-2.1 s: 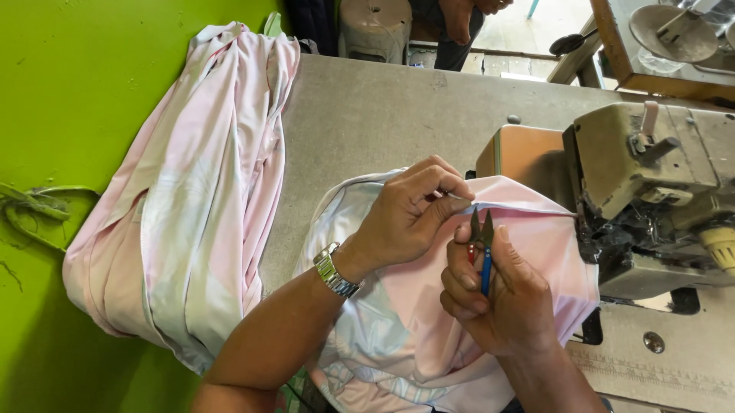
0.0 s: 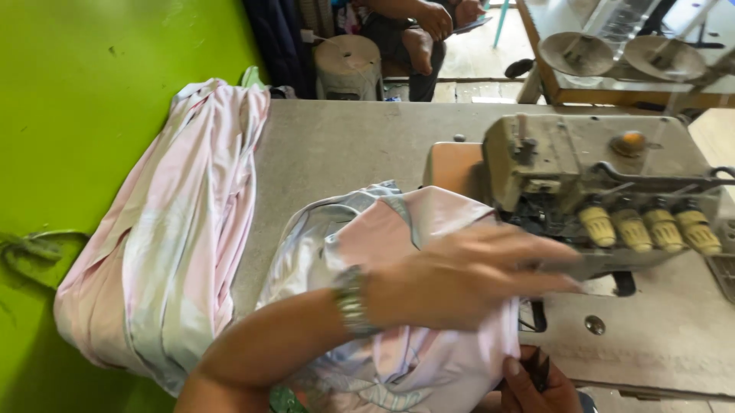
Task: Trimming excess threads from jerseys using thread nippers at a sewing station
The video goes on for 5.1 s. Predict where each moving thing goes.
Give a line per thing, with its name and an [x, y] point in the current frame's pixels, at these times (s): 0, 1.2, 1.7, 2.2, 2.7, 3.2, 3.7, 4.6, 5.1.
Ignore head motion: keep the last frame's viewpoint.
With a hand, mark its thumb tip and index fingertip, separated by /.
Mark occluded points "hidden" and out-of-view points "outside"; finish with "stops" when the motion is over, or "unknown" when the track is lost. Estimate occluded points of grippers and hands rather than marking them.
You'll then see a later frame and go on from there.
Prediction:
pink and red inside-out jersey: [390, 275] [390, 282] [418, 270] [404, 309] [415, 288] [416, 278] [415, 267] [400, 253] [410, 259]
red and blue thread nippers: [536, 373] outside outside outside outside [536, 374] [536, 339] [507, 372] [512, 370]
left hand: [512, 276]/[572, 289] [503, 305]/[502, 283] [504, 303]/[501, 275] [490, 252]/[491, 224] [468, 199]/[476, 173] [455, 149]/[459, 146] [435, 111]/[430, 122] [474, 320]/[481, 318] [455, 317]/[455, 323]
right hand: [507, 365]/[502, 358] outside/[481, 410] unknown

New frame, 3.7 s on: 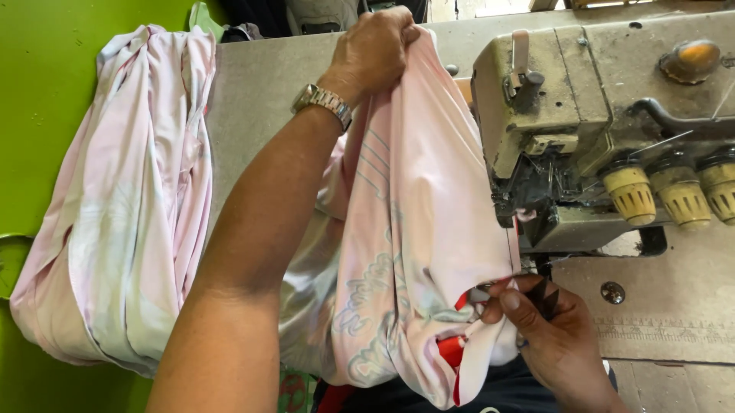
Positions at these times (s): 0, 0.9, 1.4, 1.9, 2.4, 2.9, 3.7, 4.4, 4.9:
pink and red inside-out jersey: [402, 229] [378, 220] [388, 228] [390, 255] [391, 238] [391, 227] [394, 230] [384, 206] [380, 208]
red and blue thread nippers: [540, 303] [505, 341] [512, 337] [519, 334] [531, 332] [536, 339] [524, 298] [464, 316] [481, 311]
left hand: [416, 30]/[411, 47] [460, 305]/[471, 299] [431, 313]/[434, 315] [413, 257]/[426, 241] [469, 238]/[492, 229] [466, 282]/[486, 267] [469, 217]/[484, 219] [444, 234]/[464, 238] [436, 223]/[472, 225]
right hand: [507, 295]/[495, 289] [469, 330]/[471, 333] [525, 311]/[477, 294] [482, 348]/[490, 330] [495, 317]/[488, 331] [500, 328]/[482, 326] [492, 291]/[481, 289] [429, 315]/[437, 309] [386, 352]/[373, 304]

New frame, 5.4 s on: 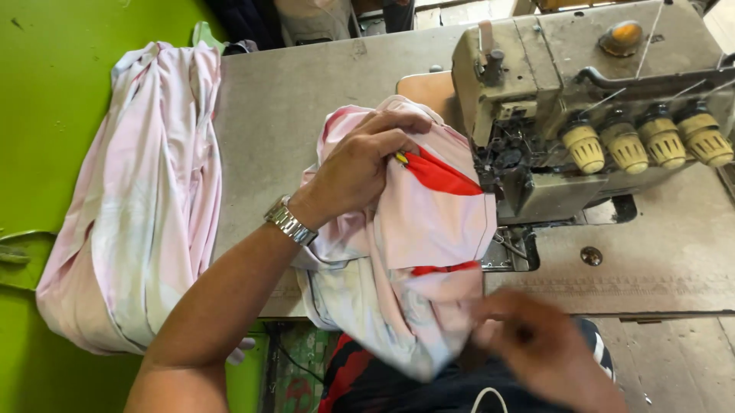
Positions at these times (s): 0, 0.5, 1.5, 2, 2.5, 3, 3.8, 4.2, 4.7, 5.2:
red and blue thread nippers: [494, 274] [508, 270] [519, 262] [524, 284] [530, 310] [519, 265] [538, 273] [537, 290] [538, 296] [543, 298]
left hand: [405, 149]/[419, 148] [437, 226]/[455, 218] [456, 201]/[473, 178] [460, 294]/[450, 266] [408, 213]/[422, 203] [404, 213]/[428, 174] [440, 269]/[477, 240] [447, 264]/[483, 236] [448, 267]/[483, 234] [447, 223]/[484, 203]
right hand: [480, 340]/[469, 327] [477, 260]/[485, 254] [485, 264]/[473, 266] [528, 271]/[499, 284] [537, 304]/[497, 288] [501, 255]/[499, 264] [500, 267]/[502, 266] [499, 273]/[498, 239] [495, 291]/[493, 285] [502, 294]/[503, 291]

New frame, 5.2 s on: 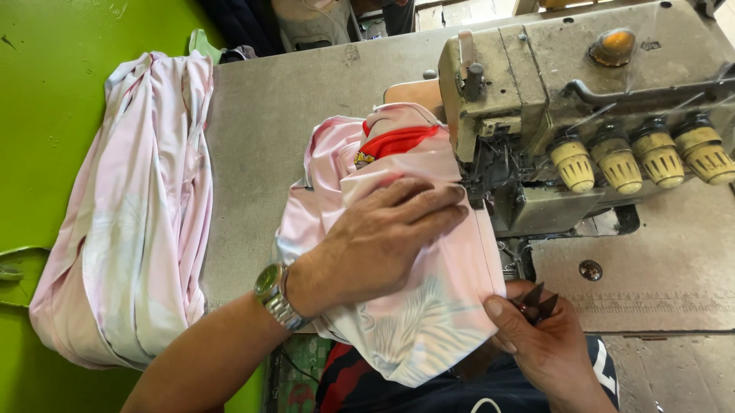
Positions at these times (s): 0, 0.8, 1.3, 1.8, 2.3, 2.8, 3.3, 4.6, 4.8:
pink and red inside-out jersey: [390, 241] [392, 221] [390, 254] [395, 307] [359, 326] [342, 327] [352, 322] [382, 296] [379, 297]
red and blue thread nippers: [534, 307] [530, 299] [476, 327] [410, 360] [328, 402] [315, 380] [312, 374] [369, 323] [368, 322]
left hand: [431, 232]/[468, 212] [390, 100]/[425, 100] [321, 167]/[341, 157] [269, 394]/[246, 408] [250, 367]/[264, 365] [248, 378]/[257, 375] [258, 368]/[258, 364] [320, 301]/[319, 304] [314, 296]/[316, 301]
right hand: [492, 302]/[495, 299] [492, 295]/[482, 276] unknown

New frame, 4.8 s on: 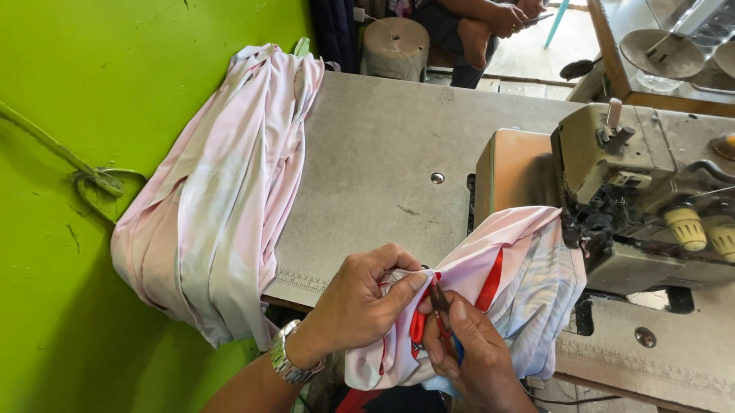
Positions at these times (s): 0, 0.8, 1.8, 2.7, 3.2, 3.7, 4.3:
pink and red inside-out jersey: [482, 293] [483, 291] [486, 291] [473, 299] [469, 304] [472, 301] [479, 312]
red and blue thread nippers: [444, 319] [452, 312] [469, 333] [543, 233] [539, 229] [548, 231] [527, 231]
left hand: [422, 277]/[419, 284] [430, 280]/[430, 284] [465, 258]/[461, 225] [495, 194]/[491, 207] [513, 215]/[508, 221] [505, 204]/[503, 207] [501, 210]/[501, 206]
right hand: [457, 304]/[420, 312] [463, 295]/[427, 307] [484, 321]/[447, 324] [528, 238]/[540, 214] [525, 236]/[540, 217] [534, 239]/[550, 216] [543, 247]/[513, 240]

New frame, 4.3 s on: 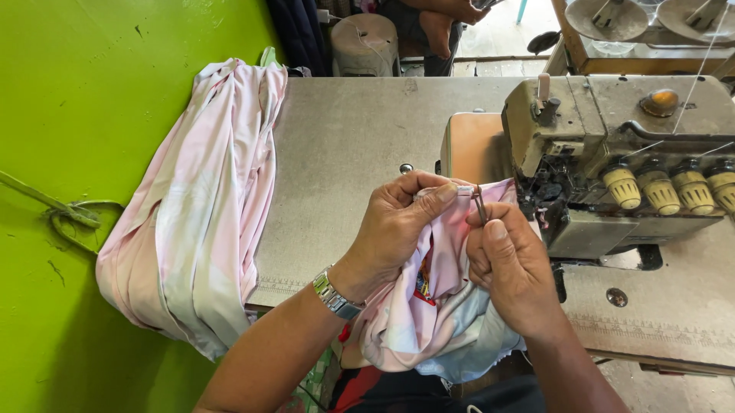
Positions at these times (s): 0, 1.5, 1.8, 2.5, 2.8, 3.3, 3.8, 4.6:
pink and red inside-out jersey: [442, 293] [390, 201] [389, 221] [386, 220] [395, 229] [397, 228] [400, 231] [402, 224]
red and blue thread nippers: [480, 209] [576, 322] [552, 298] [542, 345] [572, 376] [549, 382] [548, 385] [564, 384]
right hand: [496, 222]/[469, 219] [557, 296]/[520, 307] [520, 308]/[517, 303] [506, 346]/[504, 341] [529, 363]/[523, 356] [512, 379]/[510, 365] [509, 382]/[506, 374] [521, 376]/[524, 360]

